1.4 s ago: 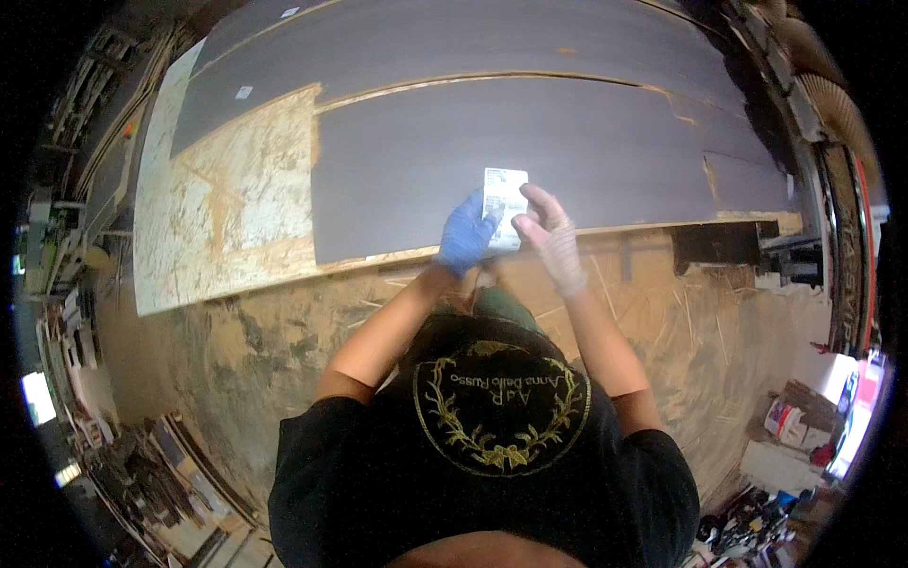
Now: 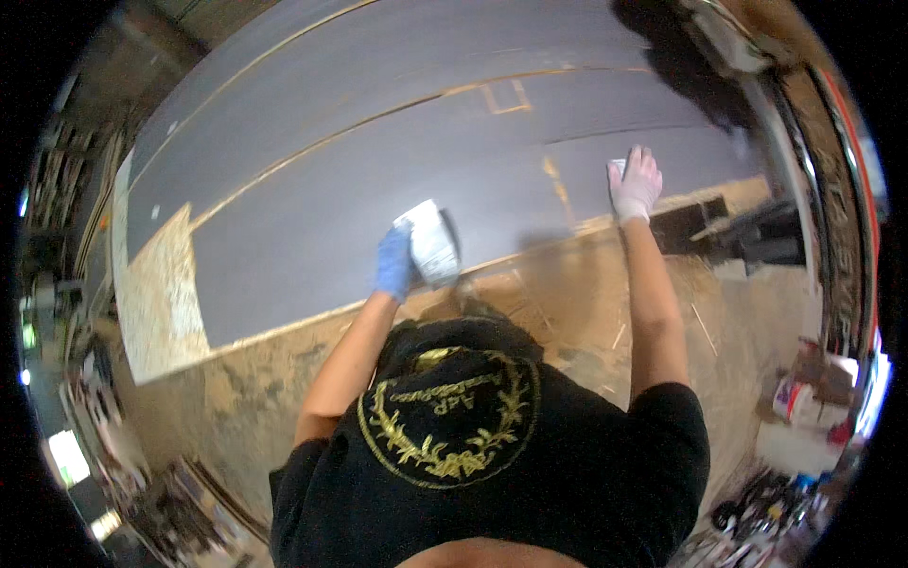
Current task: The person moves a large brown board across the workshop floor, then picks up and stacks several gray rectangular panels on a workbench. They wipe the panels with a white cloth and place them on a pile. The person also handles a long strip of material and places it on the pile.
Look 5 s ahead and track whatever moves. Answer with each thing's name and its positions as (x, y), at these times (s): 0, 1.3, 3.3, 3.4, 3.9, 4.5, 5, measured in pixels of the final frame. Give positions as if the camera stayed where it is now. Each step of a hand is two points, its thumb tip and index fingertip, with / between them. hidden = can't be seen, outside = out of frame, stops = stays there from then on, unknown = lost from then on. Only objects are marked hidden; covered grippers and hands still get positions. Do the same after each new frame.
white label backing strip: (431, 241) (477, 260) (430, 314) (436, 318) (563, 406) (513, 357) (374, 336)
long narrow gray strip: hidden hidden (549, 242) (553, 277) (565, 406) (492, 316) (330, 326)
left hand: (405, 221)/(417, 223) (473, 272)/(470, 257) (434, 346)/(436, 341) (446, 349)/(447, 340) (574, 418)/(570, 427) (518, 328)/(528, 306) (341, 313)/(358, 292)
right hand: (609, 170)/(635, 154) (500, 242)/(499, 242) (549, 306)/(563, 294) (549, 343)/(562, 334) (534, 514)/(557, 504) (645, 378)/(658, 365) (498, 345)/(495, 322)

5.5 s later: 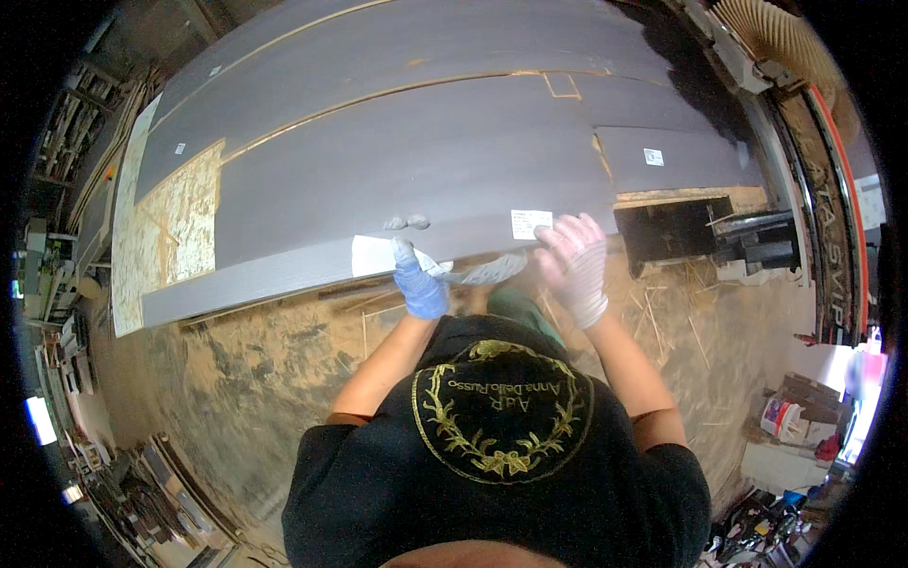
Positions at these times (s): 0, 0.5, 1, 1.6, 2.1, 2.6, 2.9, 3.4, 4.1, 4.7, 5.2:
white label backing strip: (426, 264) (447, 250) (446, 258) (399, 297) (409, 307) (396, 304) (403, 304) (395, 289) (414, 277) (378, 258) (419, 204)
long narrow gray strip: (376, 258) (395, 253) (382, 286) (368, 325) (388, 328) (379, 319) (376, 321) (364, 303) (360, 224) (431, 145) (431, 145)
short gray rectangular panel: (670, 159) (670, 159) (673, 150) (636, 140) (551, 56) (551, 56) (551, 56) (551, 56) hidden hidden hidden
medium gray rectangular panel: (655, 104) (655, 104) (655, 104) (655, 104) (655, 104) (637, 104) (625, 98) (541, 95) (458, 192) stops
left hand: (400, 241)/(409, 225) (424, 228)/(430, 215) (419, 241)/(411, 229) (393, 288)/(379, 279) (390, 293)/(384, 280) (377, 293)/(372, 280) (376, 292)/(371, 278) (384, 280)/(376, 267) (411, 261)/(403, 254) (361, 236)/(364, 228) (428, 196)/(431, 197)
right hand: (538, 254)/(542, 233) (564, 248)/(567, 209) (652, 157)/(641, 130) (612, 125)/(623, 124) (542, 85)/(549, 78) (656, 115)/(646, 121) (639, 104)/(635, 107) (576, 107)/(563, 110) (497, 211)/(474, 182) (428, 257)/(405, 231) (453, 214)/(436, 193)

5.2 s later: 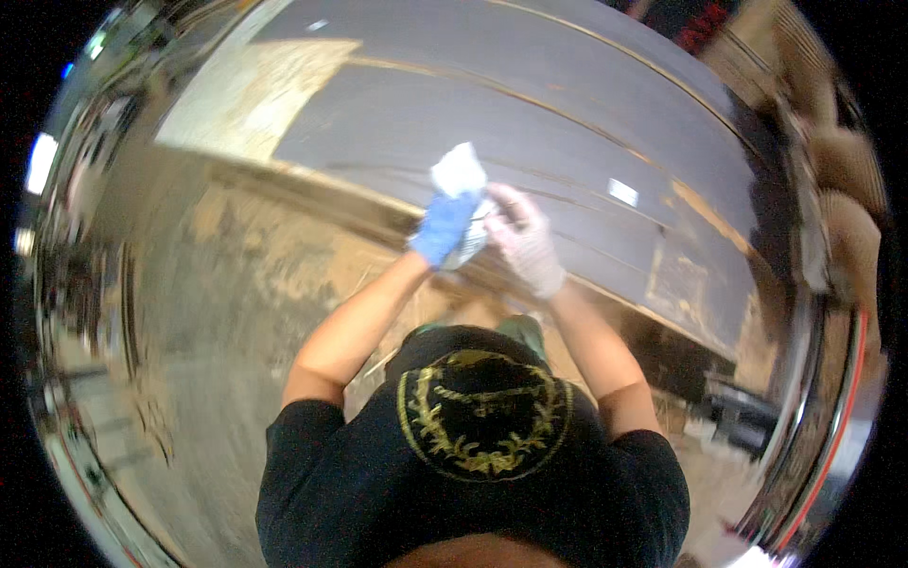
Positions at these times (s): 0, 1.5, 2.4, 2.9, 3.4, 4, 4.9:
white label backing strip: (463, 192) (552, 229) (531, 254) (529, 238) (504, 241) (449, 236) (359, 227)
narrow gray drilled panel: (768, 205) (768, 205) (768, 205) (725, 182) (725, 232) (524, 161) (518, 179)
left hand: (476, 191)/(480, 196) (543, 203)/(535, 205) (511, 218)/(505, 219) (516, 205)/(499, 204) (482, 211)/(482, 213) (443, 222)/(431, 214) (331, 192)/(347, 190)
right hand: (486, 222)/(485, 192) (606, 195)/(608, 170) (586, 202)/(588, 175) (698, 203)/(702, 180) (707, 262)/(710, 228) (492, 171)/(505, 125) (396, 239)/(393, 212)

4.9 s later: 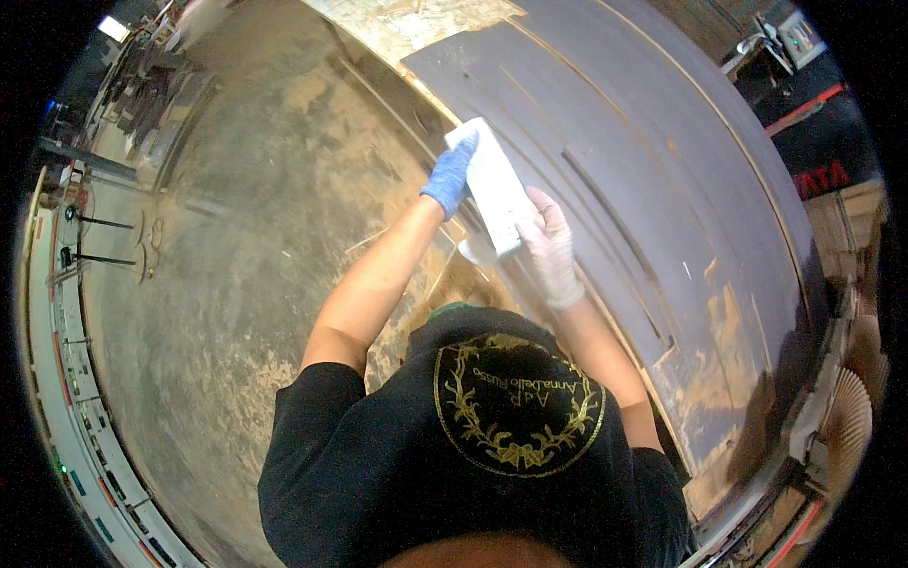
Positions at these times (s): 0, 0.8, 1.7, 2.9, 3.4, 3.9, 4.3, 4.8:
white label backing strip: (491, 185) (488, 168) (509, 184) (491, 211) (475, 227) (506, 246) (467, 255) (473, 259)
large gray board: (560, 142) (560, 142) (560, 142) (560, 142) (560, 142) (543, 153) (540, 165) (552, 168)
left hand: (482, 139)/(492, 145) (472, 91)/(471, 82) (503, 123)/(504, 113) (487, 199)/(484, 189) (467, 216)/(467, 208) (503, 240)/(501, 236) (468, 253)/(463, 249) (470, 261)/(463, 256)
right hand: (526, 217)/(530, 191) (515, 257)/(505, 245) (524, 267)/(517, 255) (564, 236)/(568, 232) (626, 219)/(647, 207) (696, 226)/(711, 216) (700, 223)/(713, 206) (704, 221)/(721, 198)

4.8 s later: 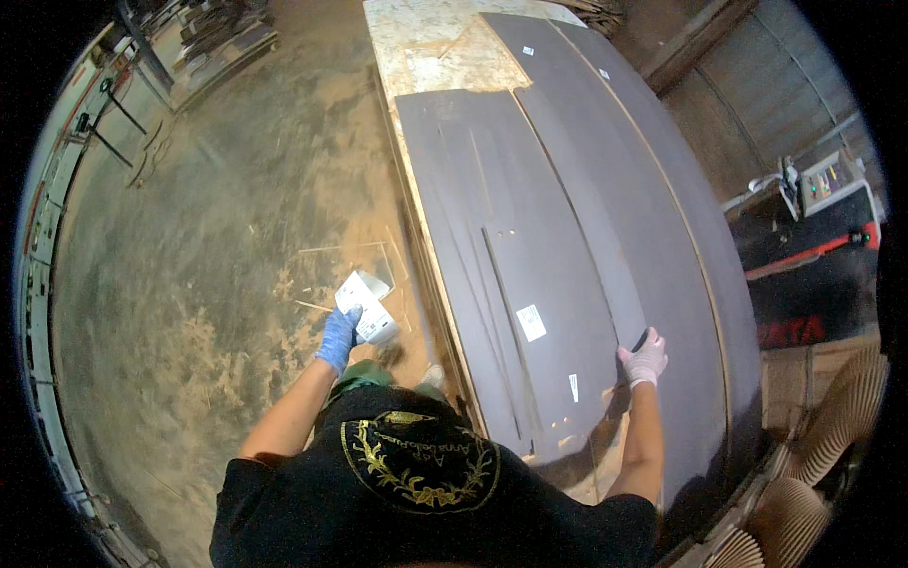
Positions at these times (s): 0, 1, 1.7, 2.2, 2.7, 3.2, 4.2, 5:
white label backing strip: (366, 305) (385, 295) (383, 239) (388, 249) (412, 263) (427, 254) (369, 262) (338, 276)
large gray board: (497, 248) (470, 228) stops
small gray wood piece: (598, 342) (598, 342) (598, 342) (598, 342) (598, 342) (598, 342) (629, 346) (629, 408)
left hand: (360, 306)/(360, 299) (387, 310)/(380, 268) (386, 270)/(390, 221) (392, 196)/(389, 171) (421, 245)/(427, 234) (430, 249)/(439, 239) (356, 247)/(364, 237) (324, 254)/(332, 250)
right hand: (626, 348)/(656, 330) (513, 328)/(518, 308) (418, 244)/(442, 210) (415, 287)/(423, 258) (432, 287)/(450, 258) (433, 277)/(435, 268) (644, 354)/(642, 351) (642, 415)/(642, 415)

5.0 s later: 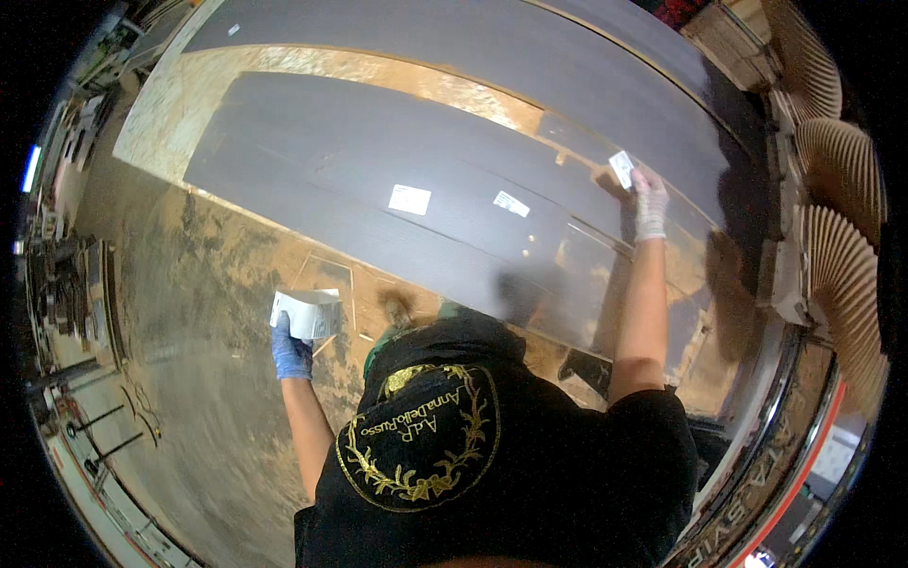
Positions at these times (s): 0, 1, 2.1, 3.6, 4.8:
white label backing strip: (308, 312) (343, 293) (272, 248) (99, 256) (109, 244)
narrow gray drilled panel: (414, 199) (414, 199) (337, 226) (97, 208) (101, 227)
large gray board: (369, 177) (369, 177) (252, 180) (89, 219) (96, 229)
small gray wood piece: (616, 176) (553, 179) hidden hidden hidden
left hand: (281, 312)/(285, 301) (329, 292)/(338, 282) (260, 223)/(266, 220) (95, 237)/(97, 233) (110, 238)/(110, 238)
right hand: (635, 172)/(634, 172) (557, 184)/(560, 157) (384, 129)/(398, 136) (106, 165)/(113, 159) (113, 223)/(110, 216)

